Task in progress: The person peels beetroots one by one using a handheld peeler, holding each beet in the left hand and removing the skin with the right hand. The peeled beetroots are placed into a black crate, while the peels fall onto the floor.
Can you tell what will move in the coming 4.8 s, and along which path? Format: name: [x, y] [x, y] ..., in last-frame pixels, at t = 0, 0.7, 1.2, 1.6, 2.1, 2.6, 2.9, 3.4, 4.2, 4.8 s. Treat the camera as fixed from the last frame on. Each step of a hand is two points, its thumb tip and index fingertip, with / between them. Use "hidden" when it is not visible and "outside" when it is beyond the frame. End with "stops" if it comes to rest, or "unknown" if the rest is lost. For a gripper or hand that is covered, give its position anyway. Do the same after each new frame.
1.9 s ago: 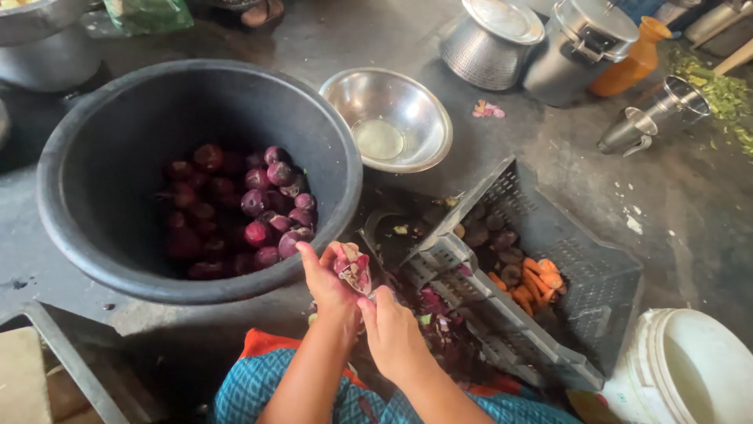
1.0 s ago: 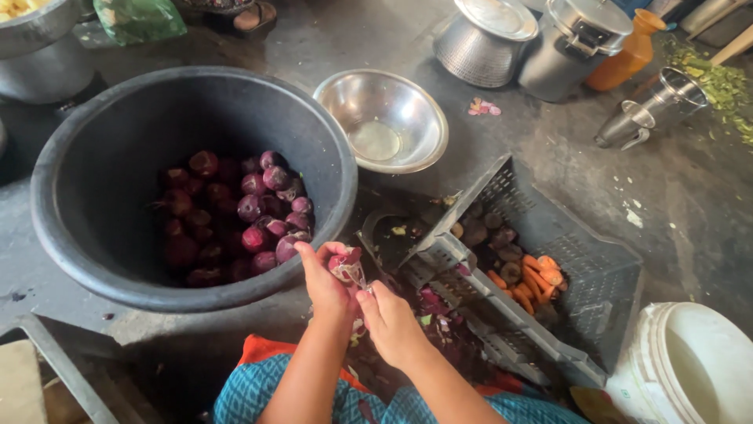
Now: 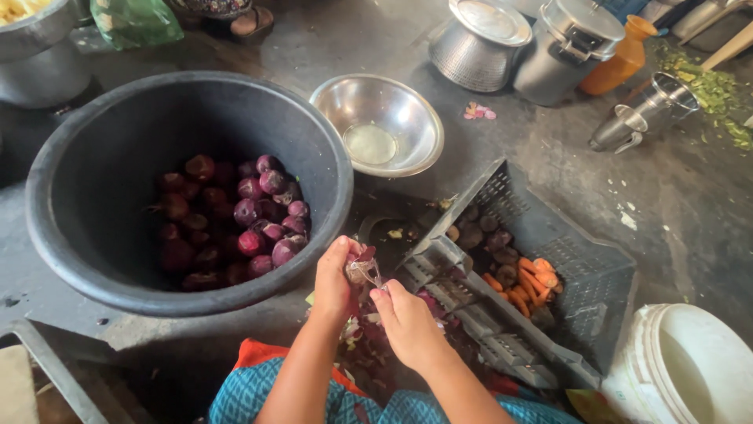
metal handheld peeler: [369, 273] [395, 280] [362, 276] [354, 307] [387, 276] [353, 285] [346, 314] [377, 278] [403, 322] [513, 248]
small beetroot: [356, 266] [355, 256] [352, 267] [344, 273] [343, 272] [335, 275] [331, 275] [338, 271] [277, 245] [257, 219]
left hand: [343, 238]/[358, 252] [336, 240]/[357, 241] [339, 245]/[344, 259] [328, 250]/[337, 259] [323, 245]/[341, 257] [287, 254]/[328, 268] [279, 256]/[323, 268] [321, 242]/[332, 248] [224, 245]/[272, 247] [338, 239]/[340, 231]
right hand: [375, 293]/[383, 305] [405, 301]/[403, 321] [364, 295]/[373, 305] [356, 327]/[362, 336] [391, 299]/[391, 318] [352, 307]/[356, 316] [345, 331]/[350, 335] [381, 304]/[378, 320] [405, 347]/[414, 347] [513, 264]/[521, 257]

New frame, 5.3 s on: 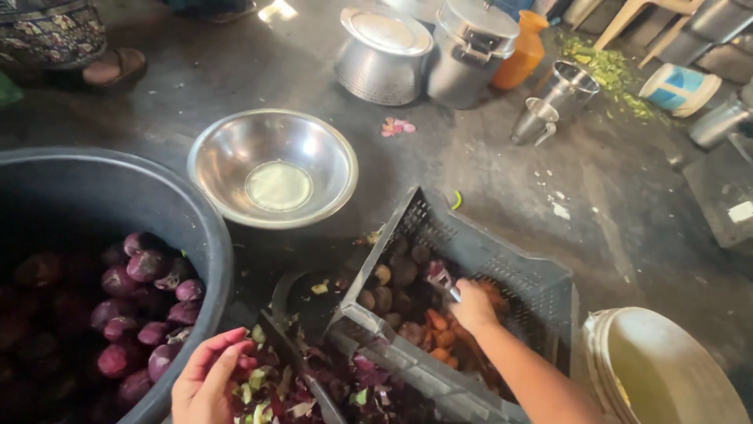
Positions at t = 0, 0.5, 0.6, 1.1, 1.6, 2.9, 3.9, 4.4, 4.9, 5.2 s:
metal handheld peeler: [445, 281] [356, 405] outside outside outside [249, 393] [210, 417] outside [217, 415] [211, 423]
small beetroot: hidden outside outside outside outside [246, 379] [227, 388] [227, 396] [220, 397] [209, 409]
left hand: [233, 350]/[237, 333] [318, 397]/[357, 393] [311, 400]/[329, 410] outside [294, 420]/[276, 423] [233, 360]/[234, 354] [188, 353]/[209, 365] [205, 357]/[205, 360] [142, 379]/[217, 377] [125, 389]/[198, 389]
right hand: [447, 300]/[457, 289] outside/[360, 418] outside outside outside outside outside outside outside outside

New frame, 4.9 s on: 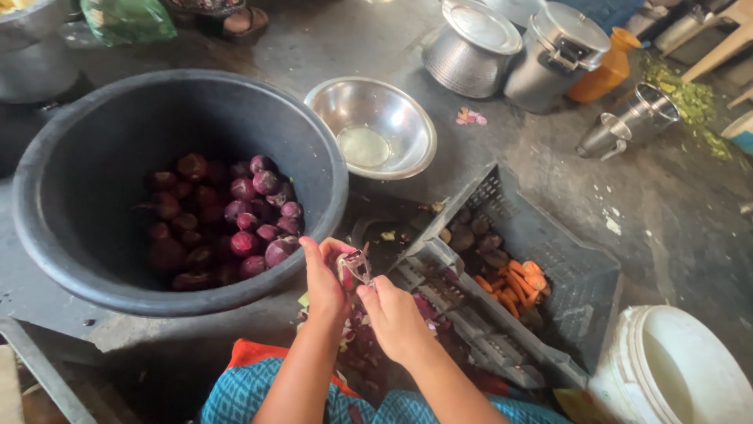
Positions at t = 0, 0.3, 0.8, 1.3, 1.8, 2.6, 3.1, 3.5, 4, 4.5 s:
metal handheld peeler: [359, 270] [347, 278] [355, 310] [353, 272] [367, 329] [355, 283] [366, 325] [379, 272] [373, 266] [400, 257]
small beetroot: [347, 269] [339, 274] [342, 268] [341, 272] [341, 274] [343, 271] [345, 273] [357, 270] [364, 271] [370, 279]
left hand: [301, 241]/[345, 256] [291, 244]/[333, 259] [292, 241]/[336, 254] [304, 242]/[338, 255] [296, 246]/[337, 252] [330, 249]/[338, 253] [331, 252]/[338, 253] [332, 239]/[359, 243] [353, 258]/[359, 235] [361, 247]/[373, 259]
right hand: [363, 287]/[370, 298] [350, 295]/[359, 302] [358, 332]/[358, 335] [358, 289]/[362, 294] [376, 345]/[380, 357] [358, 304]/[367, 310] [367, 342]/[370, 352] [380, 295]/[383, 310] [368, 289]/[381, 289] [398, 279]/[405, 290]

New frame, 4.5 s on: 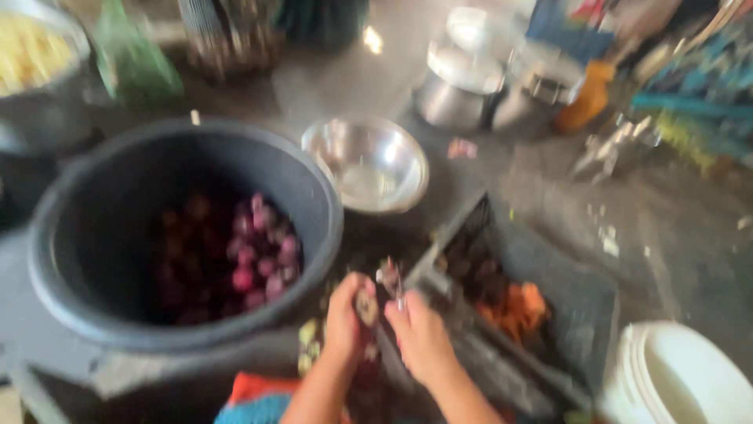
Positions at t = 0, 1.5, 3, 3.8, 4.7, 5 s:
metal handheld peeler: [393, 283] [381, 289] [381, 290] [352, 328] [374, 293] [381, 298]
small beetroot: [366, 306] [361, 306] [368, 294] [348, 297] [365, 298] [363, 297]
left hand: [356, 275]/[367, 286] [332, 274]/[362, 288] [359, 277]/[372, 264] [339, 281]/[338, 273] [354, 271]/[368, 270] [340, 273]/[367, 280]
right hand: [392, 304]/[400, 315] [386, 306]/[393, 311] [377, 304]/[383, 312] [354, 351]/[362, 355] [370, 314]/[373, 307] [378, 322]/[384, 313]

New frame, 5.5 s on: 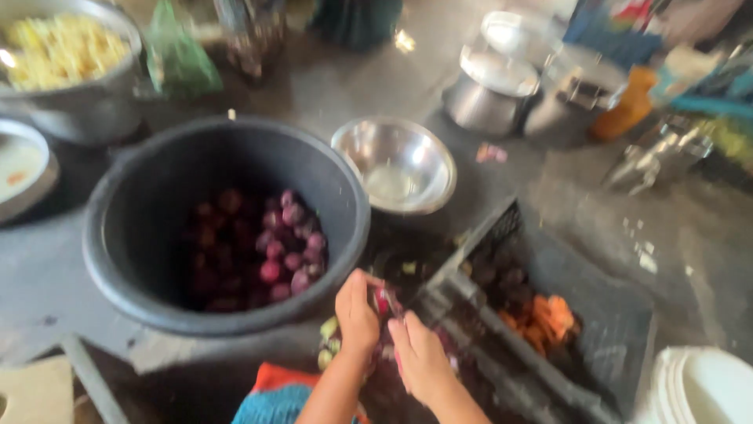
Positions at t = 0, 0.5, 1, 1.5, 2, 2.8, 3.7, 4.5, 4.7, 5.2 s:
metal handheld peeler: [393, 303] [391, 332] [383, 309] [372, 337] [379, 297] [380, 315] [408, 325] [382, 328] [379, 340] [399, 307]
small beetroot: [380, 302] [377, 302] [375, 299] [367, 299] [368, 298] [368, 303] [376, 304] [371, 308] [366, 307] [381, 306]
left hand: [357, 280]/[378, 293] [356, 272]/[373, 285] [364, 274]/[374, 291] [346, 272]/[361, 285] [345, 266]/[367, 279] [353, 271]/[365, 286] [363, 279]/[376, 277] [332, 277]/[363, 294] [337, 285]/[358, 288] [371, 287]/[374, 278]
right hand: [397, 331]/[397, 345] [388, 356]/[394, 359] [383, 329]/[394, 333] [370, 364]/[380, 363] [381, 314]/[392, 323] [379, 334]/[389, 341] [414, 347]/[415, 362] [379, 356]/[390, 360] [382, 360]/[391, 361] [403, 327]/[406, 342]

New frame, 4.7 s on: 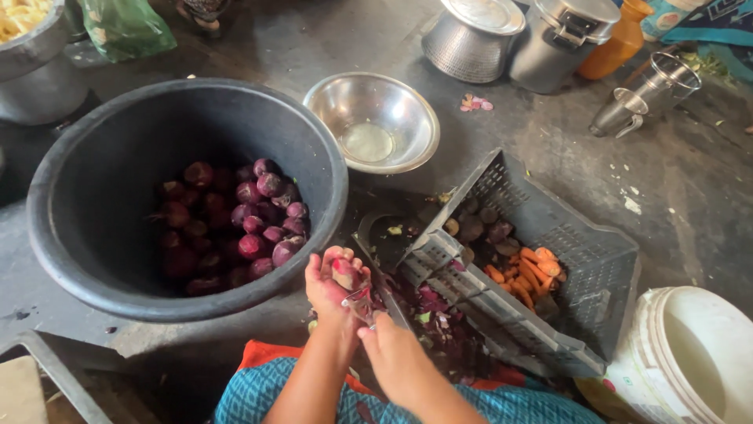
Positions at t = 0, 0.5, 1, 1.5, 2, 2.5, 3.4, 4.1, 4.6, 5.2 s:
metal handheld peeler: [361, 307] [379, 272] [371, 281] [363, 314] [390, 266] [409, 255] [355, 271] [362, 305] [366, 263] [356, 297]
small beetroot: [346, 274] [362, 272] [354, 278] [347, 275] [371, 267] [384, 266] [337, 268] [338, 265] [354, 261] [345, 266]
left hand: [313, 254]/[336, 256] [350, 254]/[352, 244] [302, 255]/[347, 267] [302, 254]/[335, 260] [359, 257]/[358, 235] [378, 261]/[390, 247] [300, 248]/[332, 256] [307, 237]/[331, 249] [334, 238]/[356, 247] [316, 239]/[343, 249]
right hand: [365, 327]/[374, 326] [384, 293]/[388, 307] [368, 296]/[379, 304] [365, 330]/[374, 333] [371, 292]/[380, 288] [400, 280]/[402, 283] [359, 290]/[370, 300] [368, 320]/[371, 336] [368, 286]/[372, 301] [360, 322]/[369, 322]

